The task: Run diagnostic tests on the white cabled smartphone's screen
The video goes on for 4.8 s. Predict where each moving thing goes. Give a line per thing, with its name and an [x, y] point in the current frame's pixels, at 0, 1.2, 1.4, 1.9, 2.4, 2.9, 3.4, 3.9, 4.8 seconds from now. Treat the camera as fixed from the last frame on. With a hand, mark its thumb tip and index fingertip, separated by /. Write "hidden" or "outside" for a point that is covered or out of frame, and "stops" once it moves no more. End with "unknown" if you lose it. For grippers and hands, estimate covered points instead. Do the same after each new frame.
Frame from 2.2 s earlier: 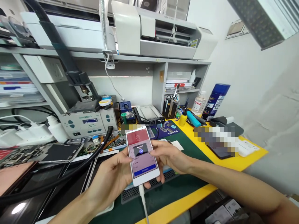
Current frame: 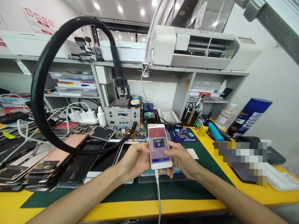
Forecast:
white smartphone with charging cable: [159, 146] [161, 137] stops
left hand: [150, 152]/[165, 140] [155, 139]/[164, 131] [154, 140]/[164, 131] [154, 140]/[165, 131] [153, 128]/[167, 130] [153, 127]/[167, 130] [154, 128]/[166, 129] stops
right hand: [163, 151]/[154, 144] [165, 138]/[158, 134] [164, 139]/[158, 135] [163, 135]/[158, 136] stops

